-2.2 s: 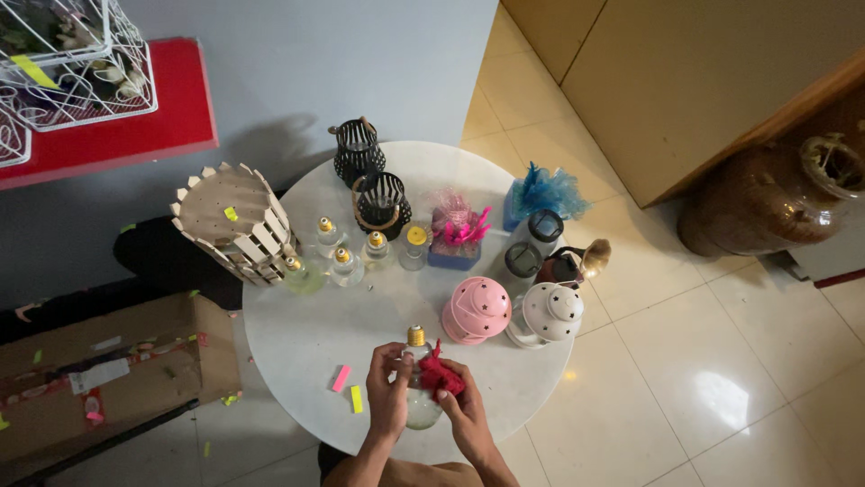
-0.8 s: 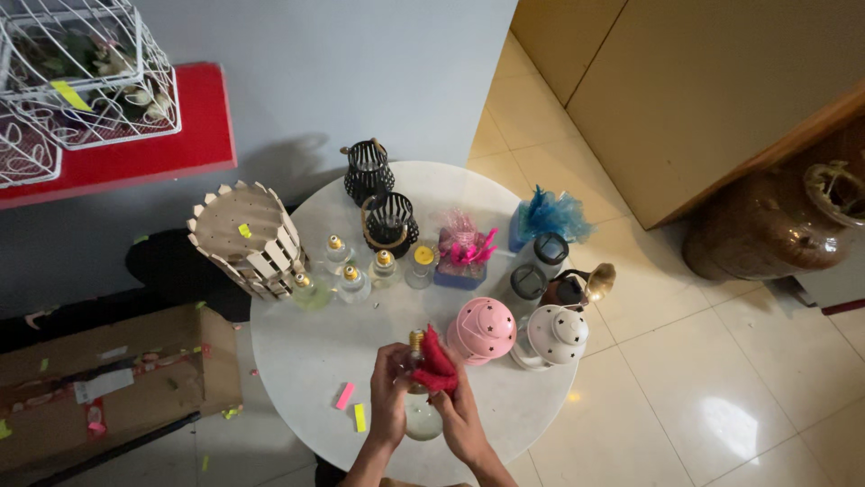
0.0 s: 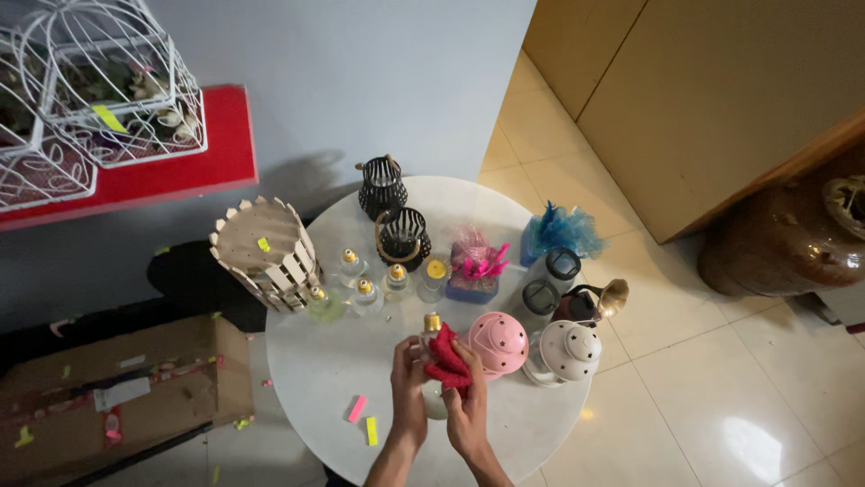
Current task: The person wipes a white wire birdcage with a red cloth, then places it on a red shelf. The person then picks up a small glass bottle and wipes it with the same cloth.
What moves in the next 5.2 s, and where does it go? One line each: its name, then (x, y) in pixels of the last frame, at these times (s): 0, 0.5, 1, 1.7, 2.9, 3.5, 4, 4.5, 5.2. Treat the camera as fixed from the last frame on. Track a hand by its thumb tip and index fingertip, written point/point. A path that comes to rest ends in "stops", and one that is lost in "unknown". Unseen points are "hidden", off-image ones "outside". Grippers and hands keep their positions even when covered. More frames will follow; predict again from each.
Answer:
large bulb-shaped glass bottle with gold cap: (432, 367) (424, 351) (418, 358) (408, 349) (414, 362) (412, 366) (421, 370) stops
left hand: (422, 357)/(422, 338) (425, 363)/(407, 339) (427, 363)/(417, 344) (415, 355)/(404, 338) (423, 385)/(405, 353) (410, 393)/(399, 361) (407, 387)/(396, 360) (427, 395)/(403, 366) (395, 384)/(403, 368)
right hand: (444, 380)/(455, 344) (444, 375)/(450, 340) (437, 371)/(441, 332) (443, 366)/(445, 323) (439, 382)/(447, 349) (437, 394)/(439, 351) (442, 389)/(454, 342) (442, 385)/(446, 342) (444, 381)/(444, 340)

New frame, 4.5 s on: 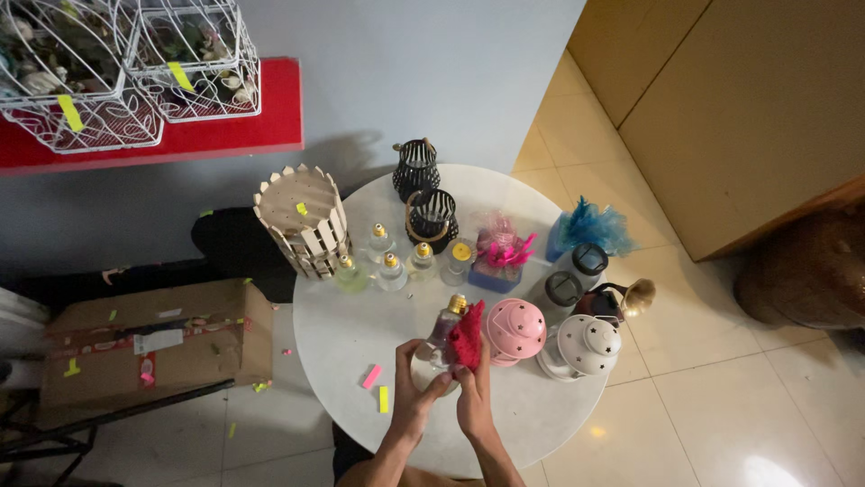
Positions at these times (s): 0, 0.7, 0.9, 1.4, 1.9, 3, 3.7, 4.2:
large bulb-shaped glass bottle with gold cap: (439, 346) (440, 347) (440, 346) (432, 355) (407, 341) (373, 336) (363, 334) (355, 332)
red cloth: (466, 337) (468, 333) (472, 340) (461, 343) (431, 339) (396, 328) (388, 334) (386, 330)
left hand: (445, 375)/(424, 345) (415, 360)/(423, 347) (409, 360)/(423, 347) (400, 363)/(424, 349) (382, 350)/(393, 335) (346, 345)/(364, 333) (328, 335)/(349, 341) (339, 359)/(339, 332)
right hand: (461, 368)/(470, 327) (464, 363)/(467, 325) (466, 372)/(464, 332) (463, 359)/(462, 336) (425, 359)/(441, 327) (387, 346)/(397, 322) (380, 350)/(393, 323) (374, 344)/(390, 315)

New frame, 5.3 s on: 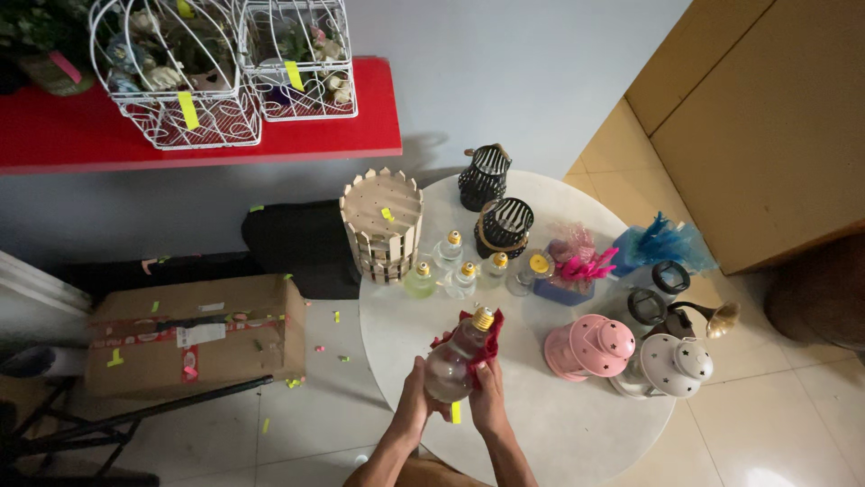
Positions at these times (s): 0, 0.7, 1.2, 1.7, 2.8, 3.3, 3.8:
large bulb-shaped glass bottle with gold cap: (457, 358) (461, 358) (446, 373) (458, 365) (464, 367) (471, 376) (468, 387)
red cloth: (485, 345) (489, 351) (475, 348) (490, 339) (494, 348) (501, 350) (508, 353)
left hand: (414, 357)/(450, 360) (448, 379)/(436, 351) (409, 361)/(451, 371) (450, 391)/(434, 357) (454, 387)/(444, 359) (459, 388)/(453, 365) (442, 368)/(460, 385)
right hand: (480, 359)/(468, 329) (479, 366)/(480, 338) (470, 372)/(453, 334) (486, 361)/(482, 329) (478, 363)/(481, 335) (487, 363)/(489, 343) (497, 366)/(489, 347)

